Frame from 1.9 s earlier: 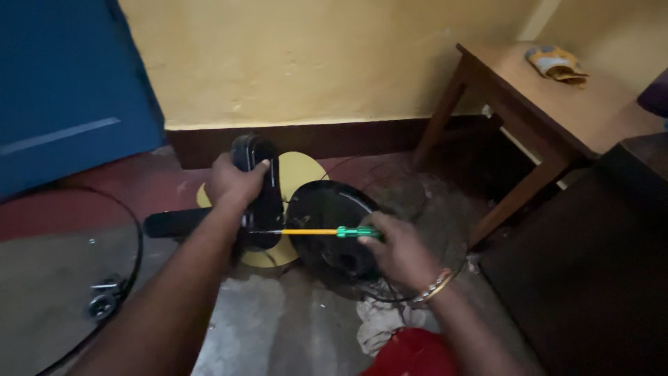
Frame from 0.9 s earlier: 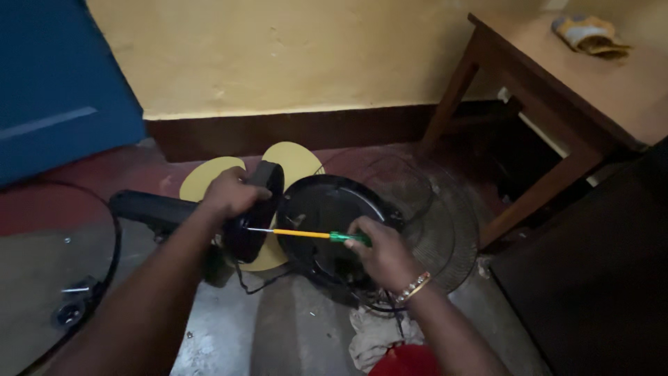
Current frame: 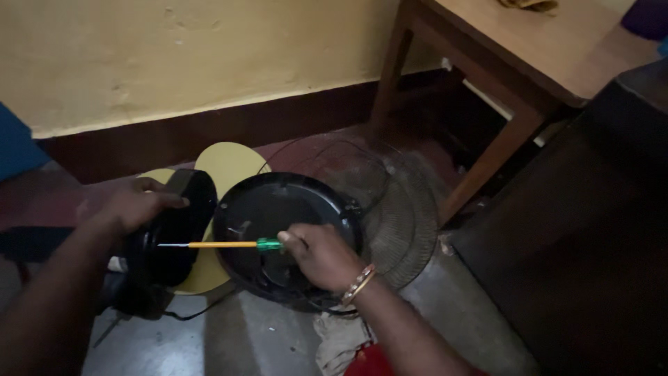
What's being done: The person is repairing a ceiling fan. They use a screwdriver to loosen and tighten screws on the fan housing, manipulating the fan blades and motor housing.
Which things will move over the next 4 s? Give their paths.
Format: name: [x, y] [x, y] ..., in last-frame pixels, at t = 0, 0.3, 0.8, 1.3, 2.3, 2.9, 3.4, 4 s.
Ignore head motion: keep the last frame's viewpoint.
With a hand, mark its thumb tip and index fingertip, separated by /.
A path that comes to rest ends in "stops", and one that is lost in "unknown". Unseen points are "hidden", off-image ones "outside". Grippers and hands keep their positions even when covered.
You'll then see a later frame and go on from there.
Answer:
left hand: [183, 204]/[170, 200] [175, 205]/[158, 202] [177, 208]/[159, 199] [176, 202]/[158, 194] [175, 204]/[158, 196] [174, 208]/[154, 199] [178, 205]/[161, 199] [180, 207]/[160, 203]
right hand: [281, 238]/[288, 246] [270, 248]/[285, 240] [273, 249]/[282, 241] [277, 246]/[289, 243] [280, 237]/[286, 246] [274, 248]/[282, 246] [278, 230]/[290, 245] [281, 244]/[289, 241]

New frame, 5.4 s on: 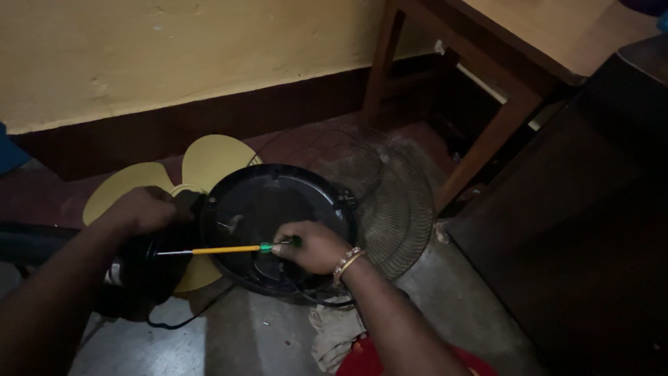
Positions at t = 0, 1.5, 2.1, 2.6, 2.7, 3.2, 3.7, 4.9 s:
green and yellow screwdriver: [240, 249] [129, 334] [73, 357] [64, 349] [53, 358] outside outside outside
black fan motor housing with stand: [157, 251] outside outside outside outside outside outside outside
left hand: [189, 216]/[175, 214] outside outside outside outside outside outside outside
right hand: [274, 252]/[276, 248] [172, 357]/[173, 316] [110, 375]/[109, 335] [97, 375]/[100, 336] outside/[85, 340] outside/[9, 359] outside outside

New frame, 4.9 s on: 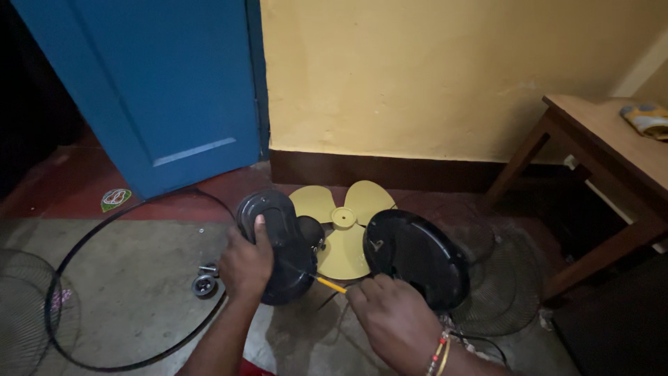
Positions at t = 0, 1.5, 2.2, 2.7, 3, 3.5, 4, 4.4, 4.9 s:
green and yellow screwdriver: [341, 289] [346, 285] [344, 293] [349, 293] [348, 297] [344, 302] [343, 304] [349, 303] [322, 278]
black fan motor housing with stand: [280, 248] [284, 249] [287, 253] [282, 249] [286, 256] [285, 259] [287, 259] [283, 257] [272, 252]
left hand: [260, 219]/[238, 232] [267, 221]/[244, 235] [273, 226]/[250, 239] [266, 225]/[244, 239] [271, 229]/[249, 241] [278, 233]/[261, 234] [281, 234]/[262, 239] [275, 230]/[257, 238] [259, 227]/[260, 231]
right hand: [365, 315]/[356, 302] [365, 307]/[377, 297] [371, 310]/[372, 300] [366, 302]/[376, 320] [372, 313]/[371, 299] [373, 327]/[363, 311] [361, 319]/[365, 314] [373, 325]/[373, 310] [342, 302]/[341, 281]

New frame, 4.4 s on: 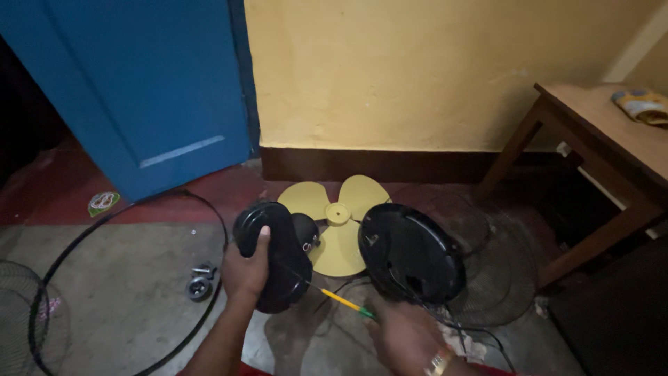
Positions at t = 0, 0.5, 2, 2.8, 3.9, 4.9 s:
green and yellow screwdriver: [344, 302] [316, 280] [312, 274] [309, 276] [314, 275] [316, 281]
left hand: [267, 230]/[249, 238] [250, 227]/[252, 231] [260, 229]/[251, 233] [264, 229]/[255, 235] [268, 231]/[257, 235] [271, 230]/[259, 237]
right hand: [369, 324]/[369, 309] [336, 303]/[335, 282] [322, 286]/[340, 289] [328, 300]/[343, 288] [337, 297]/[346, 286] [342, 297]/[343, 306]

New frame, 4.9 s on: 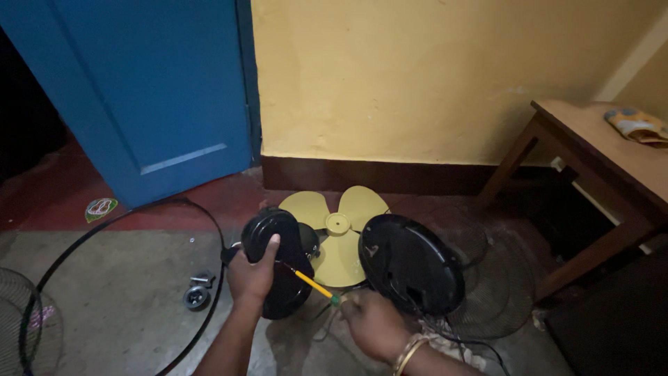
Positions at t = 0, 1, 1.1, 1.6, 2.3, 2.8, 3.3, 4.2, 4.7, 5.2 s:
right hand: [346, 306]/[347, 314] [351, 298]/[356, 301] [353, 291]/[357, 304] [349, 304]/[353, 315] [343, 320]/[349, 309] [350, 319]/[354, 310] [342, 316]/[351, 314] [333, 308]/[341, 308] [341, 308]/[351, 313] [337, 312]/[349, 307]

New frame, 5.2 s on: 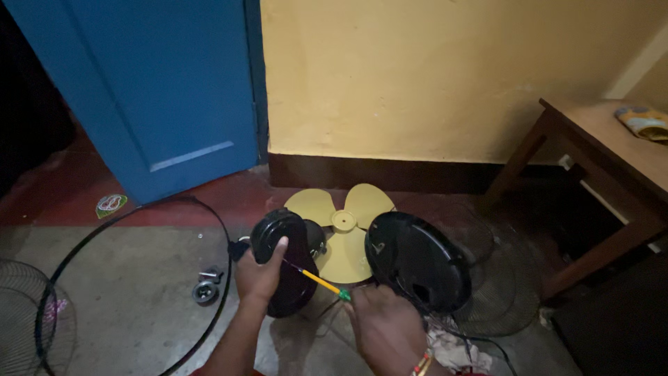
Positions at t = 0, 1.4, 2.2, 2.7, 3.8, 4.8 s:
green and yellow screwdriver: [329, 286] [320, 282] [283, 263] [302, 258] [302, 259] [315, 281]
black fan motor housing with stand: [287, 262] [278, 258] [258, 246] [261, 246] [271, 252] [282, 258]
left hand: [284, 241]/[269, 245] [273, 235]/[261, 237] [245, 218]/[250, 226] [247, 220]/[247, 229] [264, 226]/[256, 235] [283, 236]/[265, 243]
right hand: [345, 308]/[356, 303] [339, 299]/[352, 290] [296, 293]/[311, 273] [316, 272]/[337, 273] [317, 279]/[338, 259] [336, 311]/[336, 297]

